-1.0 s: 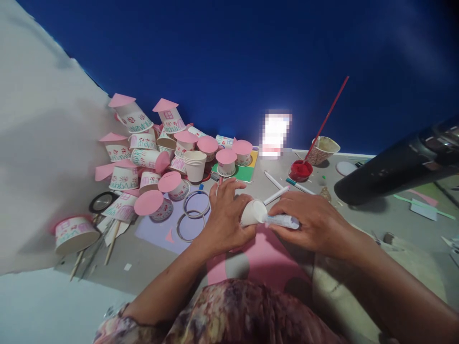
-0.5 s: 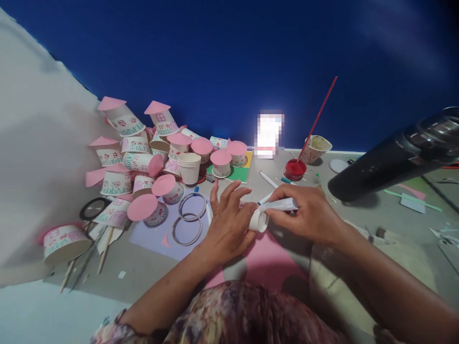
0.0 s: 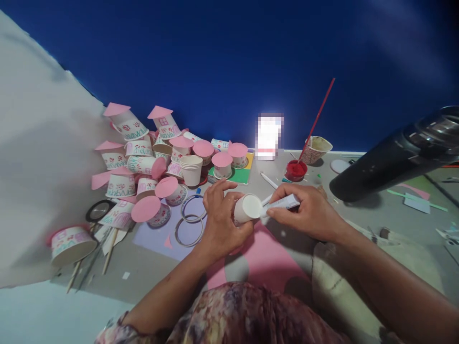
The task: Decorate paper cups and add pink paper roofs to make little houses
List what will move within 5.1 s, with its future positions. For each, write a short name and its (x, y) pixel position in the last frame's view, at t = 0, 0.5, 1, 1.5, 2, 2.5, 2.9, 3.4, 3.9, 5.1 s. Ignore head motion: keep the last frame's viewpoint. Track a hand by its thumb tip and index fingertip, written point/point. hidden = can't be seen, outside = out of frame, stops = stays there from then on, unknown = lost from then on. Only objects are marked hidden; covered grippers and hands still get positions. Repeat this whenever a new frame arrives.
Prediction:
decorated white paper cup: (247, 209) (257, 218) (239, 196) (241, 197) (241, 197) (241, 197) (241, 197) (241, 197) (241, 199) (255, 185)
pink paper cone roof: hidden hidden (233, 240) (235, 241) (227, 202) (236, 189) (238, 189) (236, 189) (234, 189) (235, 179)
white glue tube: (283, 204) (282, 199) (297, 180) (295, 184) (293, 183) (293, 183) (292, 183) (293, 169) (293, 169) (282, 203)
left hand: (246, 215)/(245, 200) (250, 224)/(255, 206) (237, 206)/(229, 181) (230, 254)/(243, 223) (230, 212)/(230, 185) (235, 198)/(241, 181) (237, 201)/(242, 183) (236, 206)/(236, 176) (239, 202)/(223, 167) (228, 181)/(232, 162)
right hand: (270, 209)/(274, 208) (270, 199)/(271, 196) (284, 182)/(286, 179) (280, 187)/(284, 183) (279, 188)/(282, 183) (280, 187)/(281, 183) (279, 187)/(281, 183) (286, 172)/(281, 166) (282, 178)/(285, 174) (267, 204)/(270, 214)

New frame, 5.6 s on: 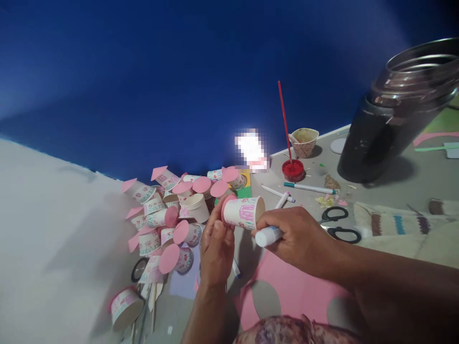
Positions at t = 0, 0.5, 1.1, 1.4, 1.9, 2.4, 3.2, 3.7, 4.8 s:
decorated white paper cup: (243, 212) (246, 210) (243, 210) (243, 210) (243, 209) (243, 207) (239, 217) (236, 221) (239, 225)
pink paper cone roof: (224, 209) (227, 208) (225, 207) (224, 207) (223, 208) (224, 206) (219, 215) (217, 219) (220, 224)
white glue tube: (268, 236) (279, 197) (276, 208) (276, 209) (274, 210) (276, 209) (267, 263) (266, 271) (276, 205)
left hand: (218, 218)/(226, 196) (217, 216)/(222, 194) (229, 216)/(221, 195) (229, 215)/(219, 194) (228, 216)/(216, 195) (202, 215)/(216, 195) (203, 215)/(216, 200) (193, 224)/(216, 202) (213, 224)/(219, 203)
right hand: (265, 238)/(262, 242) (258, 211)/(266, 225) (258, 219)/(265, 233) (258, 220)/(265, 235) (256, 220)/(265, 236) (258, 219)/(264, 232) (260, 237)/(263, 248) (262, 243)/(262, 253) (252, 227)/(265, 227)

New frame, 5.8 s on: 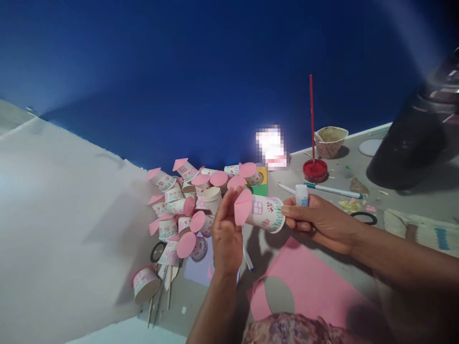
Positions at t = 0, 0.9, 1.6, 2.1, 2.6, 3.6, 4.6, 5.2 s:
pink paper cone roof: (243, 207) (254, 212) (262, 211) (269, 205) (271, 205) (268, 205) stops
white glue tube: (302, 196) (302, 195) (302, 190) (296, 193) (294, 192) (291, 195) (289, 197) (286, 203)
right hand: (279, 217)/(289, 216) (276, 204)/(280, 201) (286, 197)/(289, 202) (281, 198)/(282, 201) (278, 198)/(279, 197) (274, 201)/(276, 201) (274, 204)/(275, 202) (271, 208)/(270, 202)

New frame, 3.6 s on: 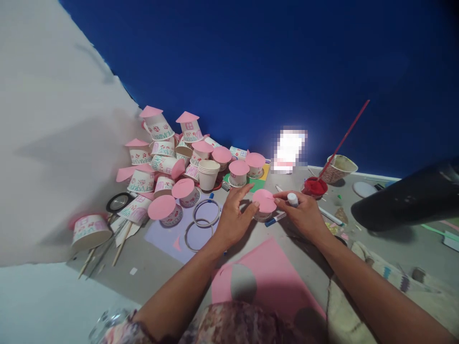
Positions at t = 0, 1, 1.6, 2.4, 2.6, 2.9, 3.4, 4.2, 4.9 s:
white glue tube: (293, 200) (290, 200) (285, 205) (283, 207) (283, 208) (282, 209) (281, 209) (280, 209) (293, 202)
left hand: (256, 202)/(255, 186) (264, 211)/(263, 196) (263, 211)/(263, 198) (258, 204)/(250, 195) (258, 204)/(250, 196) (259, 203)/(249, 195) (261, 208)/(250, 197) (261, 208)/(248, 196) (258, 205)/(247, 196)
right hand: (275, 199)/(273, 199) (274, 201)/(272, 200) (270, 204)/(268, 198) (269, 205)/(266, 199) (269, 205)/(266, 199) (269, 206)/(267, 199) (269, 206)/(265, 198) (268, 206)/(266, 198) (279, 200)/(277, 193)

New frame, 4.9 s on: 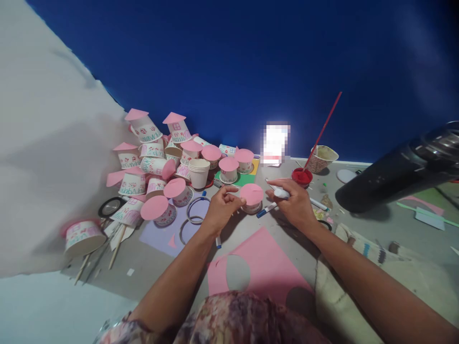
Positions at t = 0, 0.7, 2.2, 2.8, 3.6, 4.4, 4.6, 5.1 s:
decorated white paper cup: (251, 204) (251, 196) (253, 197) (256, 196) (257, 195) (254, 194) (261, 196) (257, 199)
pink paper cone roof: (251, 194) (240, 185) (242, 189) (245, 187) (245, 188) (237, 187) (244, 186) (237, 195)
white glue tube: (280, 193) (287, 191) (265, 220) (281, 201) (283, 200) (289, 196) (293, 193) (288, 199)
left hand: (247, 198)/(237, 191) (248, 198)/(232, 169) (233, 184)/(246, 184) (248, 201)/(244, 178) (247, 200)/(243, 180) (217, 181)/(230, 174) (222, 188)/(230, 173) (229, 197)/(231, 178)
right hand: (267, 192)/(265, 185) (274, 191)/(271, 193) (259, 214)/(259, 217) (264, 201)/(270, 213) (267, 200)/(275, 213) (266, 199)/(269, 208) (273, 196)/(272, 205) (263, 205)/(265, 212)

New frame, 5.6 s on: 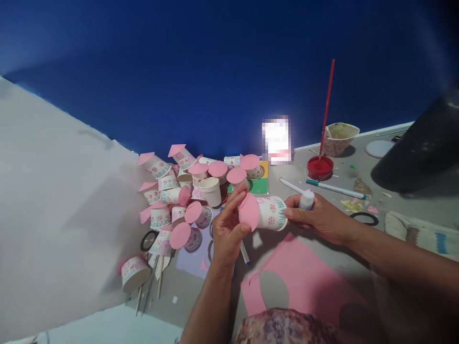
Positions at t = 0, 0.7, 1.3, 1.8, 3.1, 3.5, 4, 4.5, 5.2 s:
decorated white paper cup: (271, 213) (263, 205) (267, 212) (260, 209) (269, 217) stops
pink paper cone roof: (249, 212) (241, 203) (243, 207) (241, 206) (254, 205) stops
white glue tube: (306, 201) (299, 224) (309, 198) (297, 241) (294, 230) (287, 240) (287, 240) (289, 239) (290, 238)
left hand: (247, 227)/(243, 195) (254, 217)/(251, 198) (259, 229)/(255, 195) (233, 202)/(237, 193) (256, 213)/(252, 199) stops
right hand: (281, 215)/(288, 219) (273, 220)/(279, 227) (281, 207)/(290, 220) (276, 226)/(281, 236) (270, 238)/(285, 244) (268, 243)/(281, 247) (269, 245)/(281, 248) (271, 243)/(286, 250) (271, 243)/(289, 250)

